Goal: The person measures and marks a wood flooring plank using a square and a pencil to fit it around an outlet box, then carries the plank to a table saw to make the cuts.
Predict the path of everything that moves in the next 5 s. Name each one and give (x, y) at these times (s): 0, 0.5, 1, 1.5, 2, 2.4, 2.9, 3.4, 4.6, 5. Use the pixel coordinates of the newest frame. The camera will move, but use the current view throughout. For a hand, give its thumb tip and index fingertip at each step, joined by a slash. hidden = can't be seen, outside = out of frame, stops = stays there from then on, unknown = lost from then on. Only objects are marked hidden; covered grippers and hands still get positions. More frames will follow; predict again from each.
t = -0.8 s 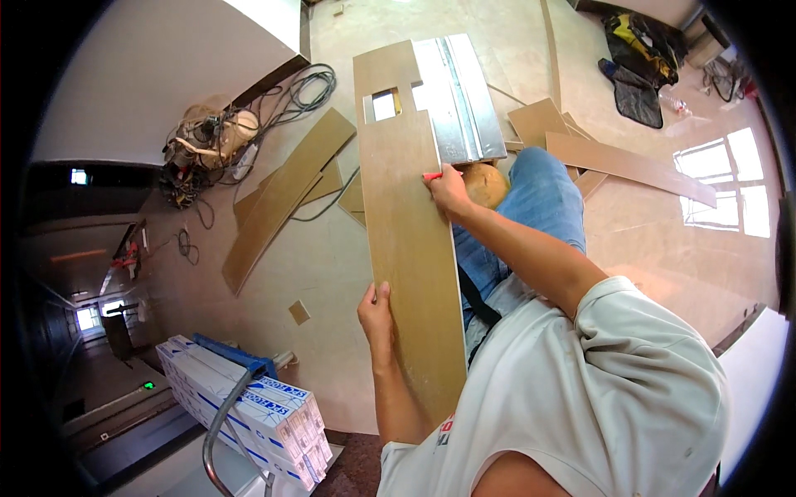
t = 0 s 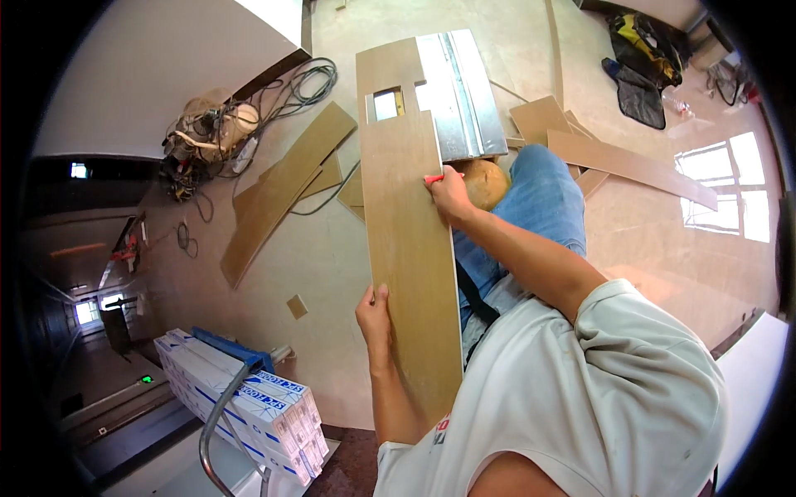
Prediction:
wood flooring plank with cutouts: (409, 222) (408, 221) (410, 222) (406, 224) (405, 225) (404, 221) (408, 171) (442, 166) (385, 171) (346, 187)
red pencil: (439, 178) (437, 177) (440, 181) (437, 184) (437, 183) (444, 184) (485, 56) hidden (489, 50) (556, 146)
left hand: (383, 286)/(387, 287) (382, 284)/(384, 281) (385, 287)/(383, 284) (386, 288)/(384, 286) (384, 289)/(382, 285) (379, 295)/(381, 296) (373, 330)/(374, 345) (380, 329)/(377, 342) (387, 346)/(388, 365) (349, 335)/(353, 354)
right hand: (425, 179)/(432, 179) (425, 178)/(430, 179) (426, 183)/(433, 182) (428, 184)/(432, 183) (425, 185)/(431, 184) (428, 178)/(432, 180) (484, 41)/(444, 31) (499, 70)/(487, 68) (484, 41)/(479, 43) (547, 148)/(551, 136)

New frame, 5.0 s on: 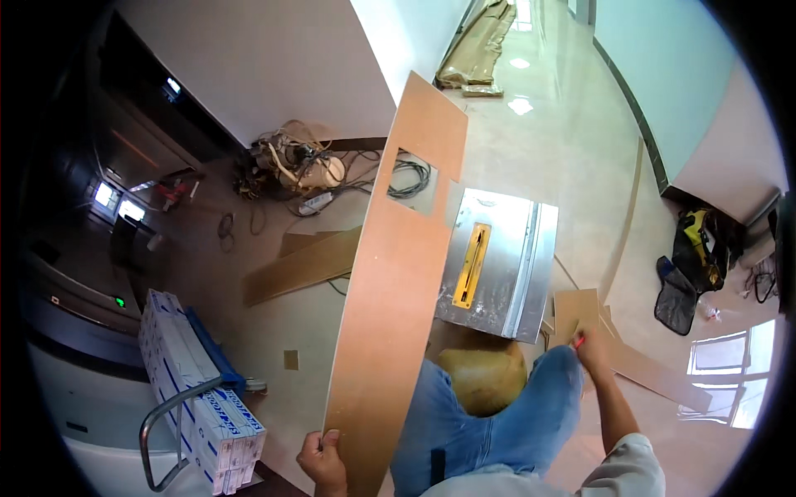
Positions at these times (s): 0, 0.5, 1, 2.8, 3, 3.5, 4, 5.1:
wood flooring plank with cutouts: (389, 317) (361, 337) (224, 349) (136, 255) (129, 278) (125, 299) (126, 336) (125, 440)
red pencil: (578, 342) (430, 280) hidden hidden hidden hidden (115, 303) (108, 401)
left hand: (333, 430)/(328, 443) (305, 441)/(295, 448) (181, 456)/(186, 469) (133, 264)/(141, 262) (126, 280)/(135, 279) (122, 296)/(129, 291) (121, 323)/(128, 321) (118, 429)/(121, 425)
right hand: (570, 341)/(579, 331) (414, 278)/(416, 245) (515, 460)/(523, 447) (178, 176)/(180, 174) (163, 204)/(165, 203) (131, 247)/(133, 248) (115, 308)/(117, 307) (108, 403)/(109, 403)

